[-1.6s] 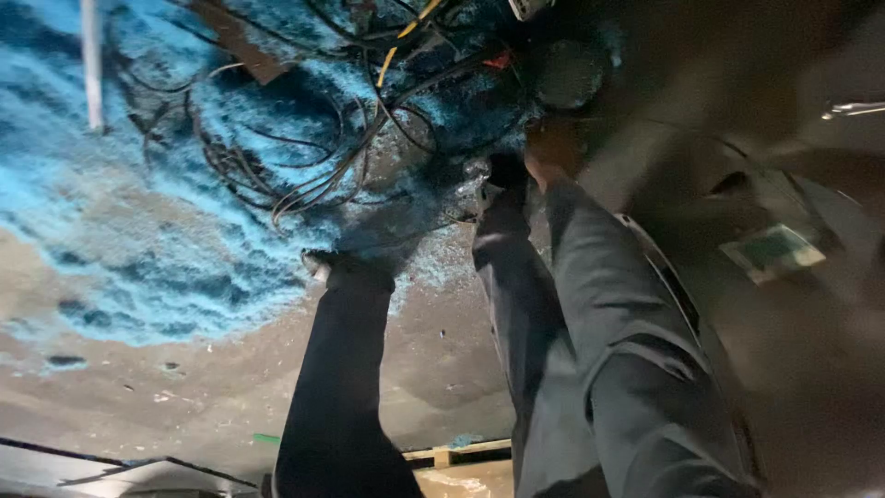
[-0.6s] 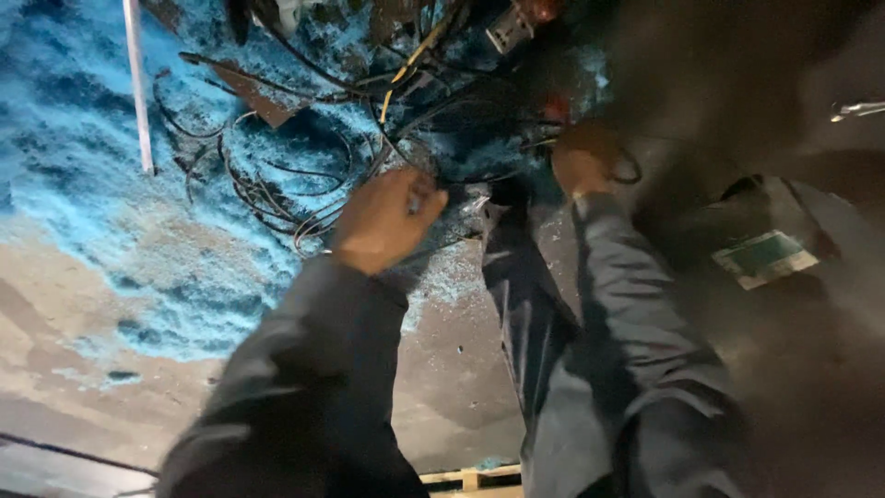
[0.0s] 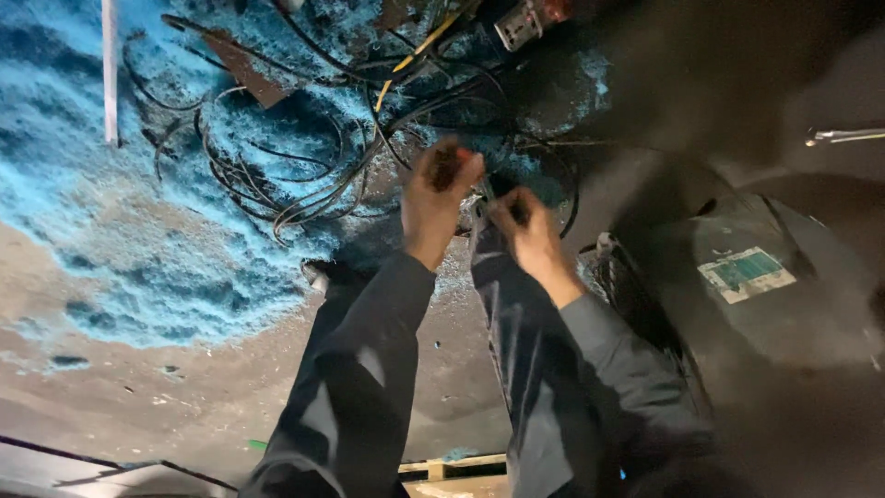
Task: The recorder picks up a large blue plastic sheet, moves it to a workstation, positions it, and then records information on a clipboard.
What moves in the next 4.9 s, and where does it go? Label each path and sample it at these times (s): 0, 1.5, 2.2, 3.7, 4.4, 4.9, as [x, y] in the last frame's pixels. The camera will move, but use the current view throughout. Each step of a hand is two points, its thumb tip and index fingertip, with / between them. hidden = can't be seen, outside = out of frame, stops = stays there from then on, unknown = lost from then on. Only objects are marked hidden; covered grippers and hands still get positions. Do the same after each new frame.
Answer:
red power plug with black cable: [456, 160] [595, 12] hidden [416, 43] stops
left hand: [478, 169]/[462, 144] [445, 203]/[438, 213] [452, 191]/[446, 194] unknown
right hand: [497, 202]/[501, 206] [584, 30]/[599, 9] [593, 15]/[603, 3] outside outside [407, 324]/[396, 329]

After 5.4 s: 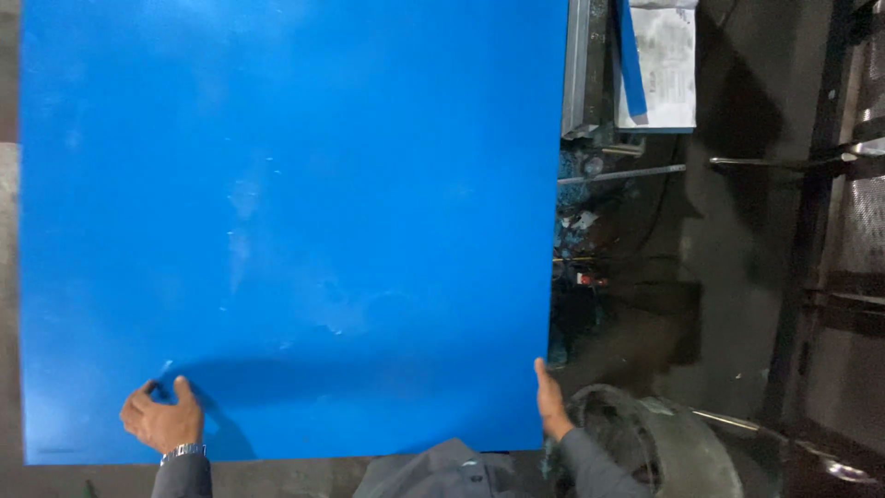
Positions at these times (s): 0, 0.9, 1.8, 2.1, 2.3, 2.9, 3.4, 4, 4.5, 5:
large blue plastic sheet: [290, 194] [279, 226] [192, 174] [211, 165] [215, 159] [212, 151] [211, 152] [172, 162] [219, 163] [222, 154]
left hand: [184, 380]/[156, 386] [92, 360]/[103, 331] [20, 148]/outside outside outside [4, 118]/outside outside [284, 217]/[271, 151] [297, 216]/[290, 144] [301, 222]/[294, 153]
right hand: [540, 363]/[528, 361] [524, 396]/[545, 411] [300, 453]/[296, 453] [311, 480]/[308, 465] [296, 464]/[286, 457] [283, 447]/[269, 443] [284, 449]/[284, 451] [292, 419]/[299, 441] [288, 418]/[275, 424] [288, 417]/[277, 424]

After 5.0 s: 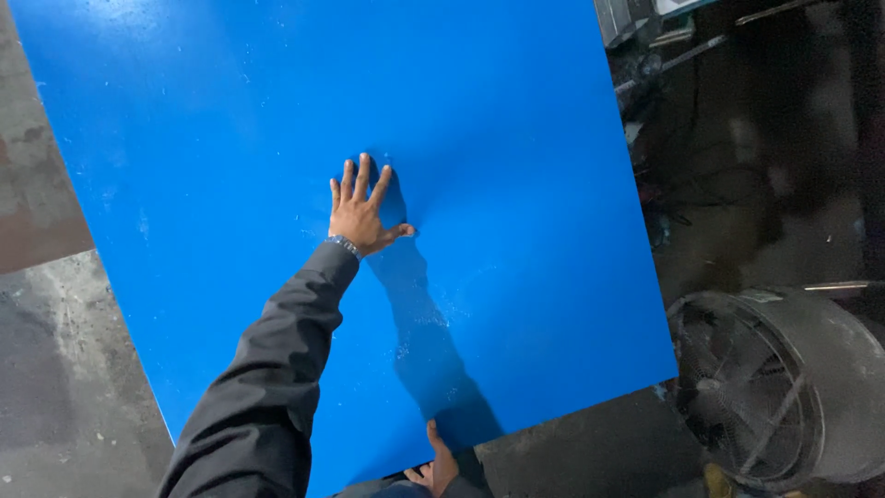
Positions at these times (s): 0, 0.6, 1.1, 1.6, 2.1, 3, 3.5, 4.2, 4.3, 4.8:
large blue plastic sheet: [346, 187] [389, 196] [400, 216] [394, 231] [388, 224] [380, 216] [382, 207] [383, 214] [378, 216] [383, 208]
left hand: [413, 232]/[388, 168] [422, 234]/[402, 182] [314, 452]/[268, 461] [305, 461]/[320, 452] [300, 452]/[315, 448] [294, 439]/[308, 434] [292, 433]/[305, 428] [290, 424]/[303, 420] [288, 423]/[304, 415] [287, 416]/[299, 413]
right hand: [433, 421]/[419, 432] [455, 412]/[442, 417] [467, 400]/[450, 404] [517, 378]/[506, 374] [549, 370]/[533, 364] [537, 363]/[528, 359] [518, 382]/[533, 370] [554, 360]/[541, 312] [553, 360]/[539, 312] [550, 355]/[535, 305]

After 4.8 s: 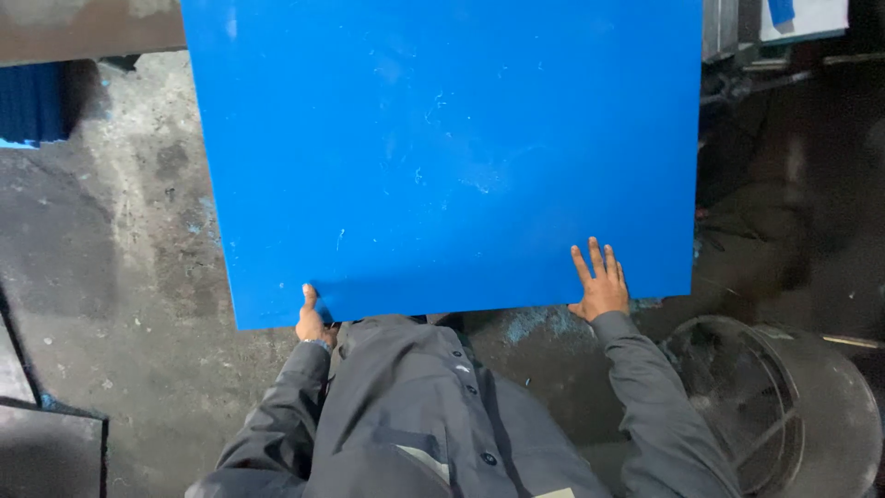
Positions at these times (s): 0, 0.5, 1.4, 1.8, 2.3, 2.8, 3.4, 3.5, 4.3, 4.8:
large blue plastic sheet: [449, 111] [449, 103] [456, 56] [453, 30] [463, 21] [481, 12] outside outside outside outside
left hand: [303, 288]/[312, 296] [338, 319]/[326, 282] [338, 265]/[351, 200] [350, 220]/[363, 151] [354, 202]/[367, 128] [348, 183]/[358, 104] [354, 130]/[357, 38] [355, 121]/[359, 28] [364, 85]/outside [367, 79]/outside
right hand: [571, 307]/[572, 248] [572, 297]/[575, 237] [582, 258]/[586, 190] [602, 209]/[606, 138] [612, 193]/[615, 118] [608, 171]/[611, 96] [616, 121]/[625, 41] [618, 114]/[626, 32] [633, 84]/outside [635, 75]/outside

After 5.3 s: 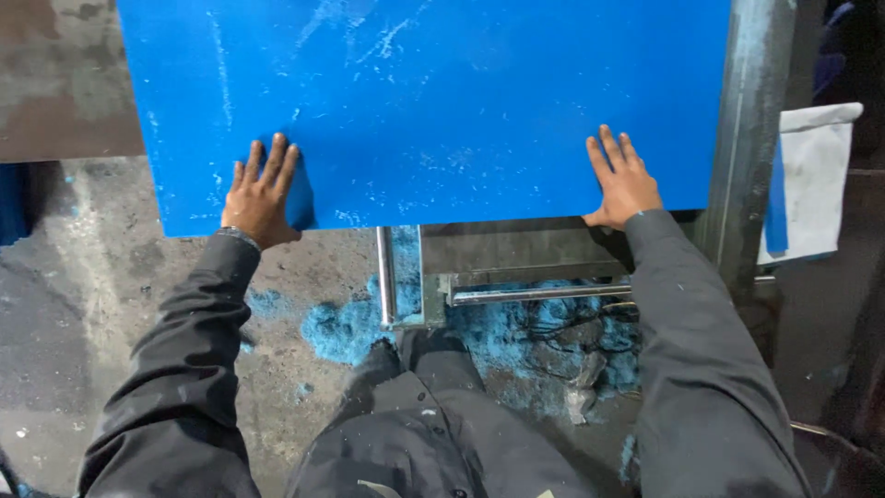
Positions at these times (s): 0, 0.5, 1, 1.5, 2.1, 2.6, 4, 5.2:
large blue plastic sheet: [429, 83] [423, 88] [449, 69] [451, 62] [455, 54] [466, 41] outside outside
rusty metal sliding table: [66, 76] [66, 76] [66, 76] [66, 76] [66, 76] [79, 59] outside outside
left hand: [300, 240]/[296, 150] [298, 231]/[293, 144] [303, 212]/[297, 121] [303, 200]/[298, 103] [303, 177]/[298, 76] [307, 140]/[308, 36] [310, 21]/outside outside
right hand: [583, 224]/[589, 142] [581, 218]/[587, 136] [590, 201]/[598, 118] [596, 193]/[606, 103] [602, 171]/[615, 78] [620, 141]/[633, 45] [647, 12]/outside outside

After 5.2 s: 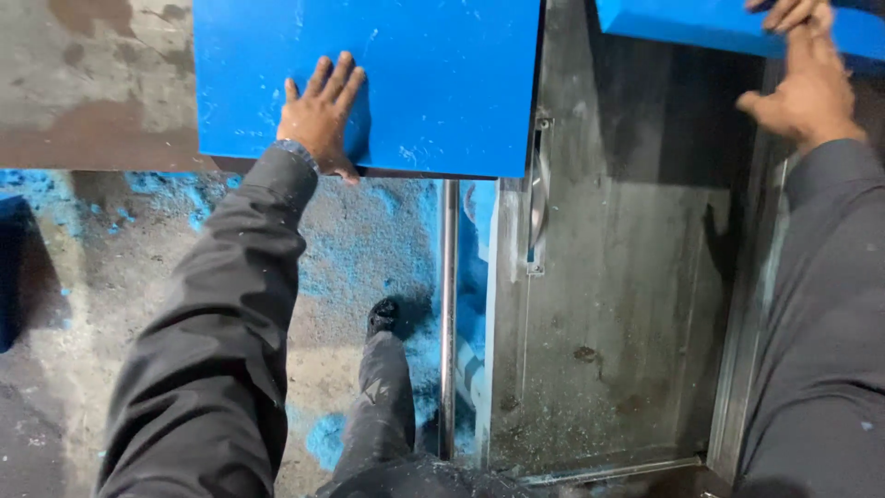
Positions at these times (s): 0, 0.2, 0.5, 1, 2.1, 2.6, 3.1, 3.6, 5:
large blue plastic sheet: [366, 69] [358, 42] [361, 46] [353, 69] [291, 10] [297, 3] [367, 15] [348, 98] [424, 224]
rusty metal sliding table: [97, 80] [75, 59] outside outside outside outside [117, 33] [73, 140] [44, 195]
blue plastic cut panel: [719, 22] outside hidden hidden hidden hidden hidden hidden hidden
left hand: [354, 180]/[363, 64] [353, 181]/[359, 64] [351, 195]/[351, 83] [350, 212]/[343, 117] outside outside [134, 209]/[146, 209] [104, 260]/[140, 254] [221, 342]/[247, 344]
right hand: [745, 99]/[790, 28] [793, 51]/outside [686, 132]/[715, 93] [334, 285]/[346, 267] [324, 264]/[333, 291] [290, 274]/[296, 289] [318, 275]/[324, 285] [321, 312]/[336, 303] [501, 426]/[509, 432]

